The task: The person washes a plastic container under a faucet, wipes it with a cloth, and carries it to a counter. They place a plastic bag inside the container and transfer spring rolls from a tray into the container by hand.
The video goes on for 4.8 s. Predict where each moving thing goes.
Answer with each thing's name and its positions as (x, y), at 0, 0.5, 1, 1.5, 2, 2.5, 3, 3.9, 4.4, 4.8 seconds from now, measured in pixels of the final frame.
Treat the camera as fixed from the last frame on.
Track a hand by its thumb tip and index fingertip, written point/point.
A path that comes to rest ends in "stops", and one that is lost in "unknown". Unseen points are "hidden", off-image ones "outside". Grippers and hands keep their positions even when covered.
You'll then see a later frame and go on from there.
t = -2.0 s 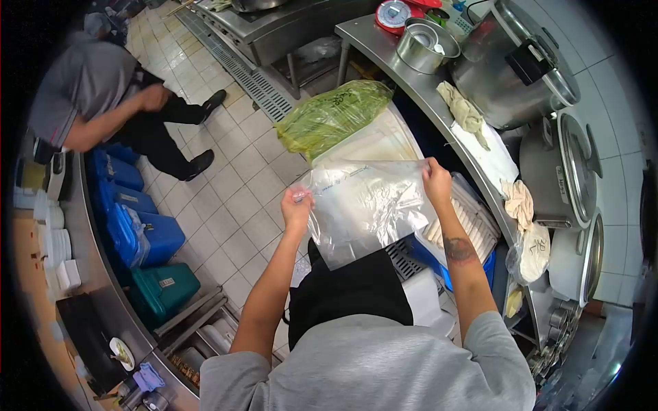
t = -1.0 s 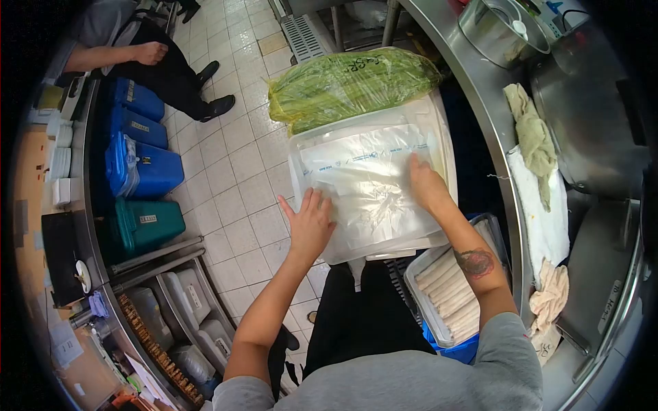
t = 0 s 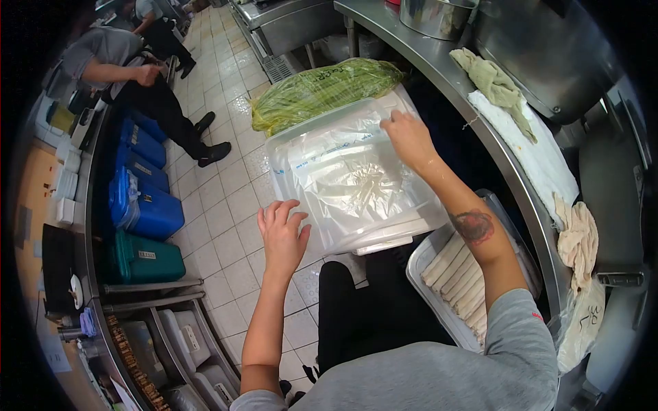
pair of white spring rolls: (448, 266) (448, 266) (448, 266) (460, 252) (463, 249) (385, 150) (399, 173) (404, 163) (406, 162) (402, 156)
left hand: (307, 230)/(306, 220) (322, 235)/(318, 229) (453, 288)/(446, 258) (455, 281)/(446, 260) (454, 277)/(446, 259) (399, 179)/(385, 169) (409, 170)/(404, 174) (402, 185)/(396, 171) (394, 153)/(388, 136) (399, 159)/(382, 138)
right hand: (394, 136)/(390, 134) (445, 187)/(442, 178) (476, 252)/(459, 228) (480, 250)/(467, 232) (484, 255)/(472, 235) (380, 132)/(370, 118) (390, 148)/(376, 142) (426, 169)/(420, 155) (418, 201)/(423, 188) (415, 197)/(417, 181)

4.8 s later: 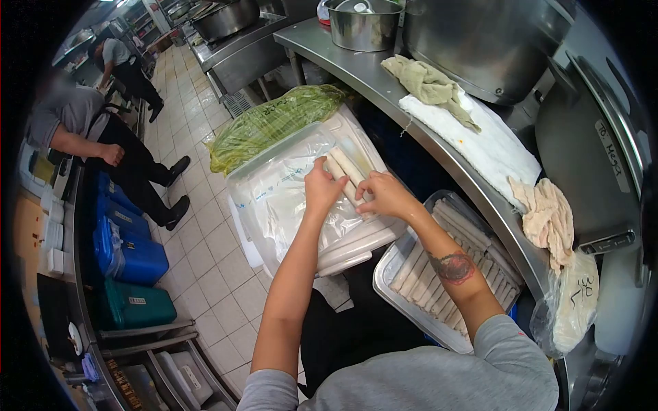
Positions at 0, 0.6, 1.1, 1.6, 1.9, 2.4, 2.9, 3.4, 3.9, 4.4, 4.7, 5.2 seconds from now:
pair of white spring rolls: hidden hidden hidden hidden (445, 277) (445, 277) (451, 273) (436, 264) (327, 191) (336, 189) (335, 191) (340, 199)
left hand: (344, 179)/(326, 161) (341, 168)/(323, 164) (356, 191)/(337, 185) (329, 165)/(309, 160) (343, 161)/(324, 158) (438, 299)/(427, 280) (437, 297)/(428, 280) (402, 276)/(406, 257) (298, 179)/(311, 171) (318, 165)/(315, 151) (316, 168)/(304, 161) (326, 186)/(325, 163)
right hand: (364, 213)/(363, 197) (367, 212)/(368, 199) (367, 196)/(368, 193) (388, 199)/(386, 196) (435, 226)/(431, 223) (463, 261)/(439, 245) (464, 258)/(448, 247) (453, 262)/(444, 244) (344, 218)/(351, 196) (364, 213)/(370, 204) (363, 216)/(364, 209) (366, 209)/(362, 204)

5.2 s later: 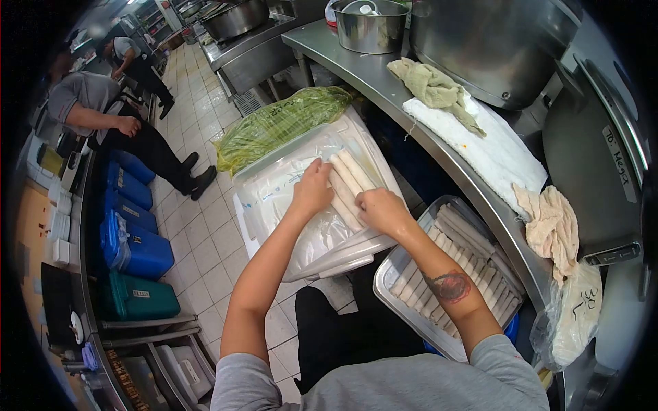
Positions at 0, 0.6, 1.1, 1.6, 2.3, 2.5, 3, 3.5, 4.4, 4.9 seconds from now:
pair of white spring rolls: (342, 201) (330, 196) (337, 198) (331, 186) (338, 195) stops
pair of white spring rolls: hidden hidden hidden hidden (460, 291) (460, 291) (466, 290) (467, 289) (309, 205) (313, 204)
left hand: (329, 188)/(329, 165) (333, 241)/(344, 219) (321, 197)/(307, 180) (324, 179)/(311, 172) (378, 253)/(375, 233) (433, 303)/(433, 283) (447, 310)/(440, 293) (447, 307)/(446, 289) (288, 189)/(300, 184) (300, 170)/(303, 154)
right hand: (368, 213)/(364, 207) (362, 214)/(353, 198) (372, 179)/(373, 171) (346, 213)/(346, 204) (431, 259)/(428, 252) (471, 263)/(460, 251) (477, 273)/(465, 267) (477, 274)/(468, 265) (325, 233)/(334, 217) (347, 222)/(344, 219)

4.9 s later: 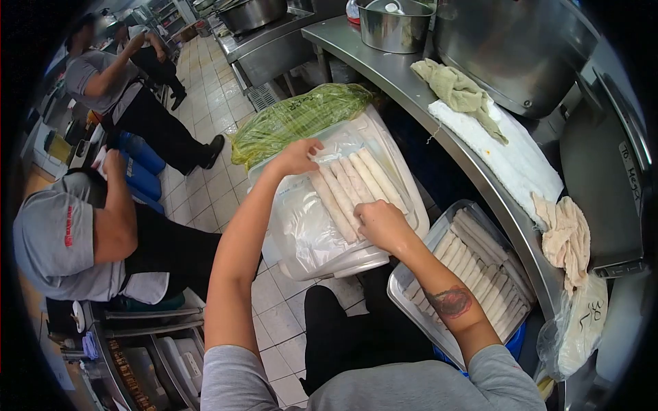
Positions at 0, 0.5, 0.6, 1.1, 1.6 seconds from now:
pair of white spring rolls: (335, 202) (340, 207) (341, 206) (354, 225) (354, 225)
left hand: (319, 167)/(322, 151) (330, 157)/(322, 164) (331, 157)/(323, 165) (337, 162)/(332, 167) (445, 304)/(450, 293)
right hand: (366, 222)/(363, 219) (371, 237)/(372, 229) (374, 243)/(377, 234) (381, 262)/(387, 257) (490, 268)/(494, 262)

